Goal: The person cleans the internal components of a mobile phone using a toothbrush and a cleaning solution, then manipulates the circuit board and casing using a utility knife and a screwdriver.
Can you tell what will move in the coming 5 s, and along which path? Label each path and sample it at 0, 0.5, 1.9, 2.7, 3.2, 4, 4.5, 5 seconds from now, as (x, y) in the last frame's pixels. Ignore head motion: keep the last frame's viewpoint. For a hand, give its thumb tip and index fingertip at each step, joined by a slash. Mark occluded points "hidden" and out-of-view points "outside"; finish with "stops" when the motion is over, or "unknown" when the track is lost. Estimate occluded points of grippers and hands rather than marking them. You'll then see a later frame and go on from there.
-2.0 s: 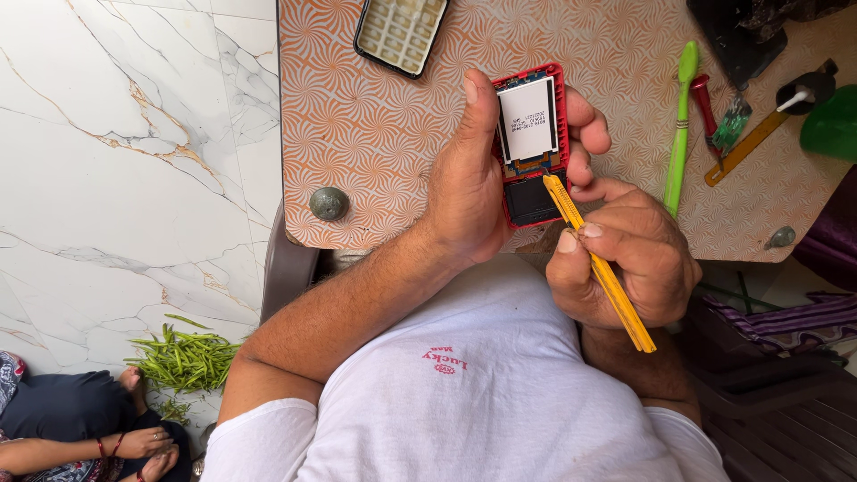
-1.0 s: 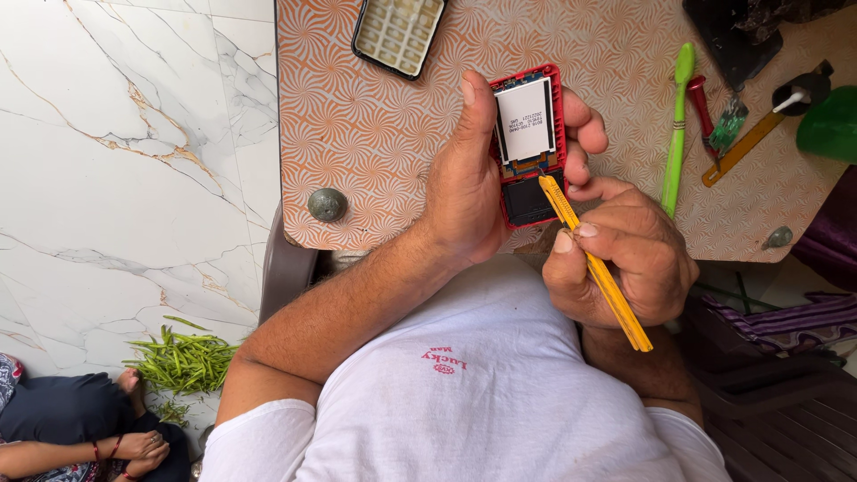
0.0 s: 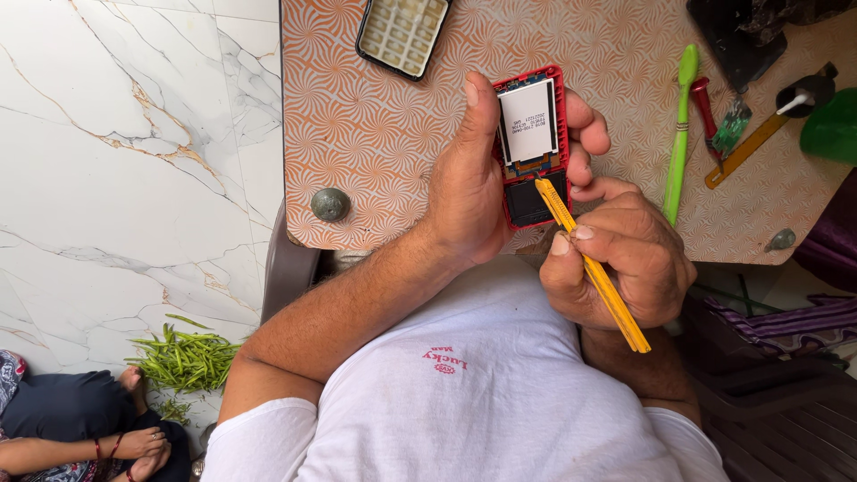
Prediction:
red opened mobile phone: (532, 147) (531, 148) (533, 152) (568, 133) (583, 197) (548, 171) (546, 181) (543, 187)
yellow utility knife: (591, 264) (588, 266) (679, 251) (732, 165) stops
green toothbrush: (680, 134) (680, 134) (680, 134) (680, 134) (680, 134) (620, 219) (568, 225) (587, 215)
left hand: (460, 83)/(576, 122) (460, 82)/(574, 122) (461, 88)/(573, 125) (487, 92)/(582, 76) (570, 208)/(583, 183) (536, 211)/(563, 155) (541, 239)/(567, 187) (540, 231)/(569, 181)
right hand: (558, 238)/(592, 228) (554, 236)/(588, 228) (642, 220)/(668, 220) (610, 187)/(621, 143) (644, 190)/(645, 148) (630, 248)/(655, 228) (586, 241)/(605, 228) (591, 230)/(607, 214)

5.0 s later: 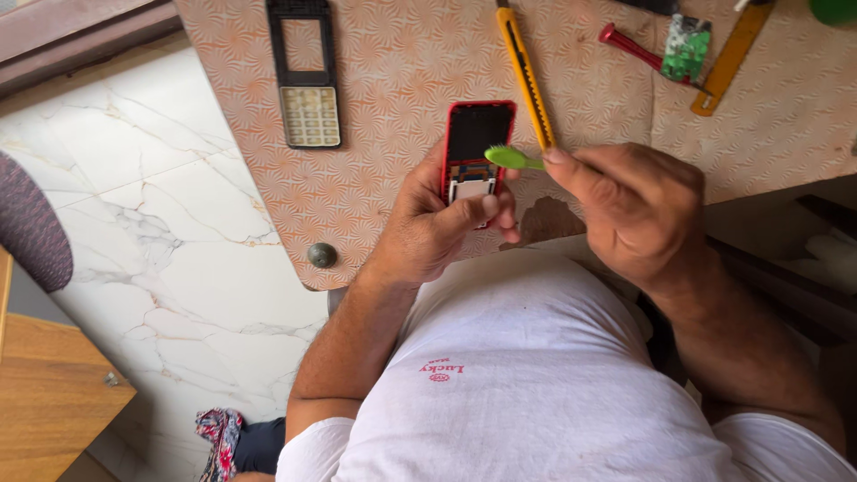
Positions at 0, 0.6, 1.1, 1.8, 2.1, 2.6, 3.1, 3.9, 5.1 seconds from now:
red opened mobile phone: (475, 162) (483, 156) (483, 155) (491, 153) (487, 153) (482, 146) (490, 152) stops
green toothbrush: (538, 163) (545, 161) (558, 145) (535, 111) (542, 108) (550, 153) (531, 159) (531, 173) (528, 183)
left hand: (494, 201)/(501, 143) (494, 201)/(507, 109) (490, 202)/(507, 117) (497, 206)/(516, 118) (495, 204)/(510, 117) (489, 200)/(503, 106) (495, 206)/(514, 114) stops
right hand: (548, 175)/(537, 156) (554, 172)/(537, 152) (579, 152)/(559, 134) (571, 114)/(555, 99) (574, 113)/(558, 99) (580, 162)/(559, 143) (563, 162)/(535, 151) (563, 167)/(537, 161) (556, 182)/(535, 169)

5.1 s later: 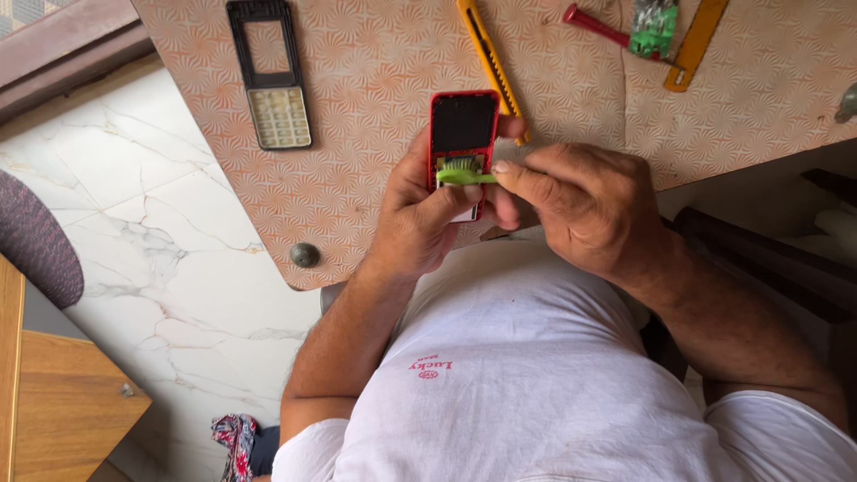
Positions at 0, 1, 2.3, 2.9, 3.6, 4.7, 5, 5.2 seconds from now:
red opened mobile phone: (461, 155) (459, 154) (459, 152) (457, 152) (494, 189) (498, 185) stops
green toothbrush: (493, 178) (489, 174) (505, 164) (492, 169) (621, 123) (613, 120) stops
left hand: (473, 191)/(481, 113) (472, 183)/(474, 106) (475, 181)/(478, 108) (472, 182)/(476, 111) (484, 238)/(518, 155) (488, 230)/(526, 168) stops
right hand: (528, 174)/(501, 164) (526, 168)/(503, 157) (530, 164)/(510, 156) (521, 162)/(495, 151) (569, 183)/(579, 118) (533, 175)/(541, 132) (538, 173)/(544, 123) (540, 173)/(547, 130)

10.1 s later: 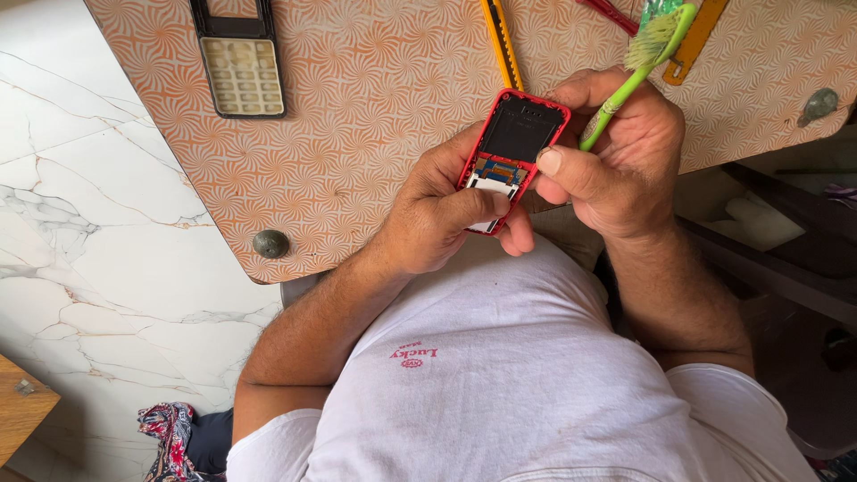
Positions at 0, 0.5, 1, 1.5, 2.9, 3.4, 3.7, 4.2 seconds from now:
red opened mobile phone: (509, 161) (473, 148) (472, 149) (498, 163) (503, 165) (501, 165) (503, 165) (480, 155)
green toothbrush: (633, 80) (746, 76) (558, 93) (554, 116) stops
red screwdriver: (616, 13) (616, 13) (616, 13) (601, 8) (619, 205) (607, 198) (691, 167) (610, 89)
left hand: (499, 205)/(536, 137) (471, 188)/(501, 114) (423, 142)/(498, 112) (465, 200)/(523, 137) (497, 198)/(521, 151) (495, 201)/(519, 153) (496, 203)/(523, 153) (481, 185)/(501, 130)
right hand: (550, 151)/(565, 109) (693, 114)/(679, 72) (550, 109)/(569, 78) (620, 29)/(629, 12) (585, 205)/(597, 191) (580, 200)/(589, 181) (659, 155)/(675, 142) (602, 106)/(651, 57)

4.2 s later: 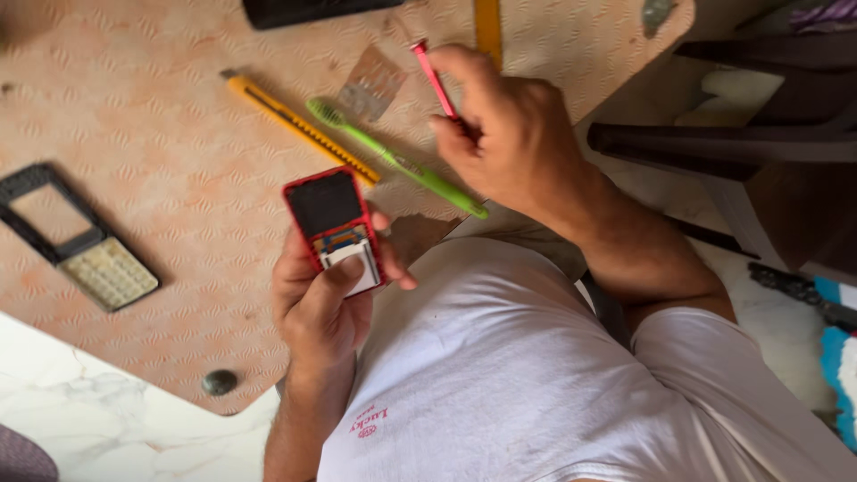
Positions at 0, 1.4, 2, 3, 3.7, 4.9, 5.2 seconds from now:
red opened mobile phone: (337, 232) (300, 229) (267, 175) (288, 140) (284, 129) (234, 146) (238, 151)
yellow utility knife: (303, 129) (311, 35) (423, 80) (300, 143) (262, 179) (200, 221) (200, 221)
red screwdriver: (441, 91) hidden (443, 42) stops
left hand: (352, 259)/(346, 197) (322, 253)/(311, 197) (284, 242)/(286, 155) (287, 193)/(319, 119) (281, 180)/(313, 111) (137, 134)/(274, 108) (126, 139)/(275, 104)
right hand: (439, 114)/(442, 58) (344, 79)/(357, 71) (458, 102)/(444, 60) (352, 135)/(372, 113) (331, 165)/(329, 147) (353, 136)/(320, 128) (332, 244)/(313, 155)

